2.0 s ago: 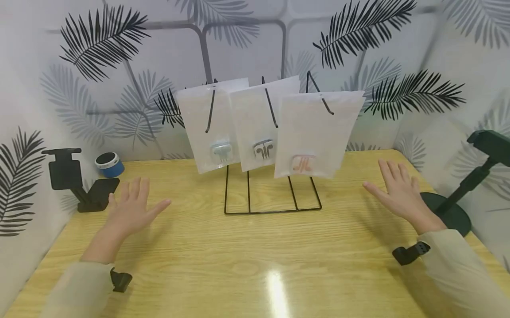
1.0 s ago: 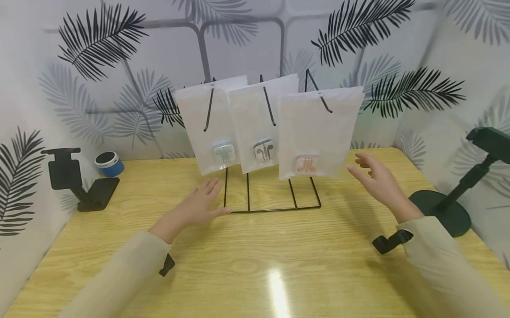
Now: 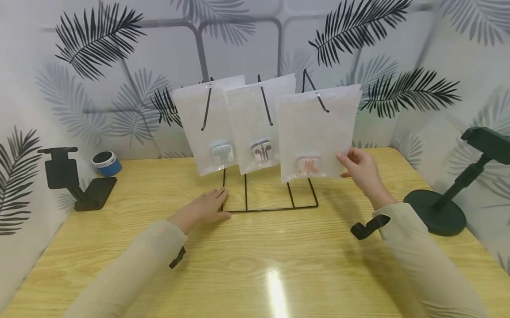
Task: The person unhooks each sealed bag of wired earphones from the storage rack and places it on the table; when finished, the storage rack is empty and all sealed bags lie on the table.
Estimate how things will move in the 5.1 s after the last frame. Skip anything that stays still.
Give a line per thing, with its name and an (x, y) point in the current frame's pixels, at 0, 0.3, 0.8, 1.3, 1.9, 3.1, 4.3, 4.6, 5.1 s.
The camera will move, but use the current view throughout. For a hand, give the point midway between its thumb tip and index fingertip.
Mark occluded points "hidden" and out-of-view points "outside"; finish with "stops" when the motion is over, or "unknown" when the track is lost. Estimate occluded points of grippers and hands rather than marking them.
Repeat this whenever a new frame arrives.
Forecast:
sealed bag of pink earphones: (317, 134) (317, 136) (318, 139) (321, 147) (336, 158) (411, 165) (373, 170) (366, 173) (357, 178)
right hand: (333, 157) (335, 157) (335, 159) (339, 166) (351, 175) (422, 189) (388, 171) (380, 170) (372, 177)

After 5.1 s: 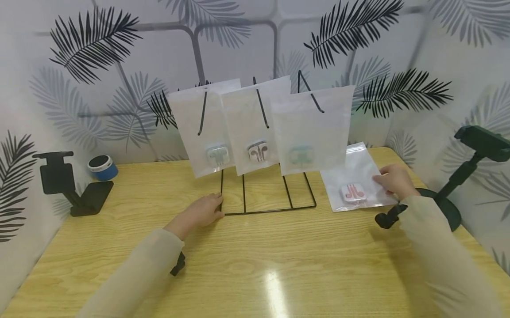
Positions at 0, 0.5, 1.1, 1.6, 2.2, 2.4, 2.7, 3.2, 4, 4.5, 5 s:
sealed bag of teal earphones: (312, 131) (312, 131) (312, 131) (312, 131) (312, 131) (312, 130) (312, 131) (312, 131) (313, 140) (319, 150) (325, 158)
right hand: (368, 176) (365, 179) (365, 181) (363, 161) (345, 135) (338, 133) (335, 137) (335, 140) (335, 145) (343, 154) (350, 162)

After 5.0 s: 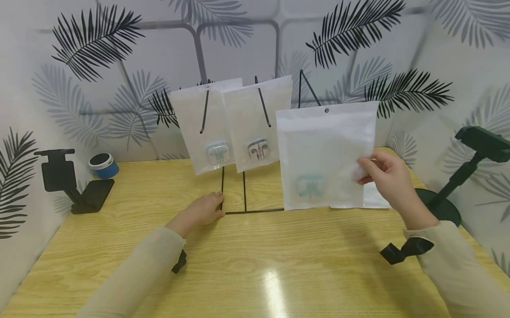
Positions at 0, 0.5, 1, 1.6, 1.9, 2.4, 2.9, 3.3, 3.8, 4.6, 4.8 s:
sealed bag of teal earphones: (327, 157) (339, 175) (361, 203) (379, 237) (383, 250) (387, 264) (391, 263) (392, 262) (365, 267) stops
right hand: (351, 161) (364, 177) (384, 200) (398, 227) (399, 236) (400, 248) (408, 249) (408, 247) (411, 226) (324, 156) (310, 147)

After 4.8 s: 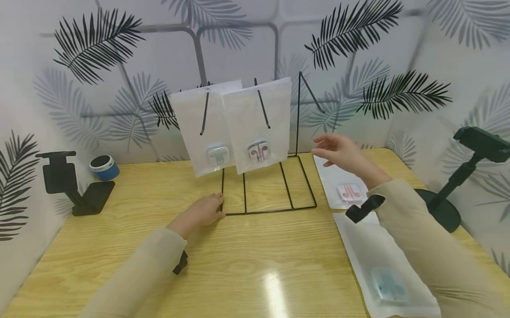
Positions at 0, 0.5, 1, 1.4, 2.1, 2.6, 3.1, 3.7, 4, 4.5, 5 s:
glossy bag of black earphones: (258, 125) (258, 125) (258, 126) (258, 128) (260, 130) (260, 134) (263, 143) (266, 153) (268, 160) (271, 170) (274, 179)
right hand: (309, 148) (288, 131) (285, 128) (281, 131) (283, 138) (283, 141) (286, 146) (290, 155) (292, 161) (296, 171) (301, 179)

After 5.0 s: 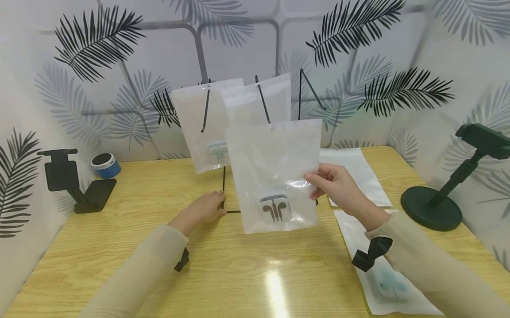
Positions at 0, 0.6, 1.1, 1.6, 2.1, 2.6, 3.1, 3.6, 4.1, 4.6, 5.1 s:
glossy bag of black earphones: (276, 177) (294, 210) (309, 237) (317, 254) (317, 264) (313, 266) stops
frosted bag of black earphones: (258, 109) (258, 109) (258, 109) (258, 109) (258, 109) (258, 109) (258, 109) (258, 109) (258, 109) (258, 109) (258, 120)
right hand: (303, 177) (318, 208) (329, 224) (336, 238) (341, 250) (339, 253) (340, 252) (331, 207) (302, 150) (288, 119) (288, 112)

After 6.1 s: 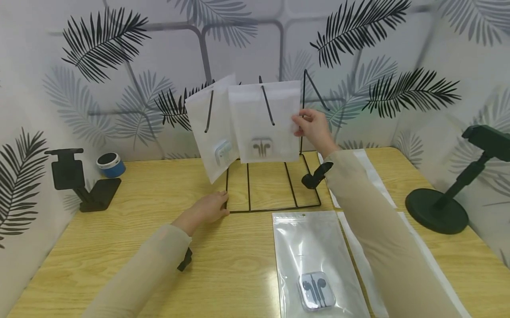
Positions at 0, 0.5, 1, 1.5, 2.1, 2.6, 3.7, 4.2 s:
frosted bag of black earphones: (266, 122) (267, 126) (269, 131) (272, 140) (275, 155) (282, 166) (280, 229) (272, 257)
right hand: (291, 121) (292, 123) (294, 128) (298, 135) (304, 149) (312, 159) (311, 214) (300, 229)

